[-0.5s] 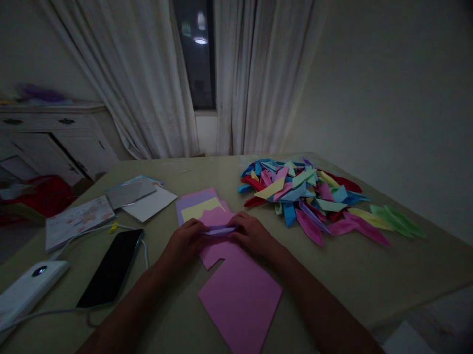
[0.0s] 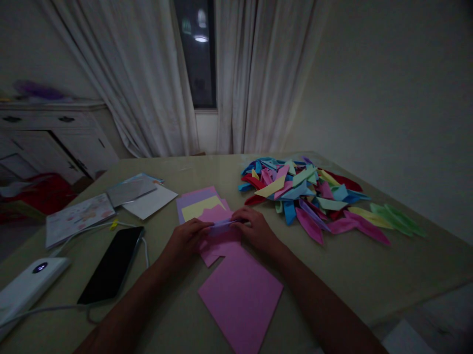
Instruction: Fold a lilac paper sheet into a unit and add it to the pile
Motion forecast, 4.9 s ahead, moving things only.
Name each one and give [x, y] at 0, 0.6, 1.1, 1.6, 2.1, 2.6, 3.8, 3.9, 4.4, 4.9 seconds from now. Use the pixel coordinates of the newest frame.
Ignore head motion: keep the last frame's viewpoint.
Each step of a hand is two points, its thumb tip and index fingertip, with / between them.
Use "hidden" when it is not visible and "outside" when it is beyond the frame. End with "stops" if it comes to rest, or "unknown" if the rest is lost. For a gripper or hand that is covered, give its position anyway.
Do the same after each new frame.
left hand: [208, 230]/[214, 228] [214, 230]/[214, 233] [215, 238]/[216, 237] [206, 229]/[210, 232] [206, 227]/[210, 229] [212, 236]/[217, 238] [204, 231]/[210, 233] [207, 233]/[210, 233] [210, 230]/[211, 232] [210, 233]/[214, 237]
right hand: [231, 224]/[230, 224] [233, 221]/[235, 221] [228, 233]/[226, 230] [233, 224]/[233, 224] [232, 224]/[234, 226] [227, 235]/[228, 237] [231, 229]/[231, 229] [232, 227]/[232, 228] [232, 227]/[232, 228] [231, 233]/[230, 233]

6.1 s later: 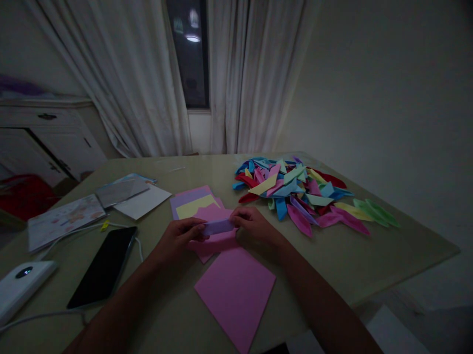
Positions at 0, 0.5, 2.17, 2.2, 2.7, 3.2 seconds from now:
lilac folded paper: [218, 227] [220, 232] [281, 182] [282, 184] [276, 194] [276, 194]
stack of pink square paper: [235, 290] [235, 290] [235, 290] [236, 290] [225, 250] [225, 250]
yellow folded paper unit: [263, 185] [263, 185] [263, 185] [263, 185] [253, 211] [250, 215]
left hand: [208, 226]/[210, 228] [214, 233]/[214, 237] [223, 260]/[226, 235] [226, 270]/[230, 238] [184, 223]/[185, 214] [123, 249]/[111, 245]
right hand: [230, 220]/[231, 225] [225, 229]/[226, 232] [263, 189]/[267, 180] [263, 189]/[266, 181] [246, 198]/[246, 193] [245, 198]/[245, 193]

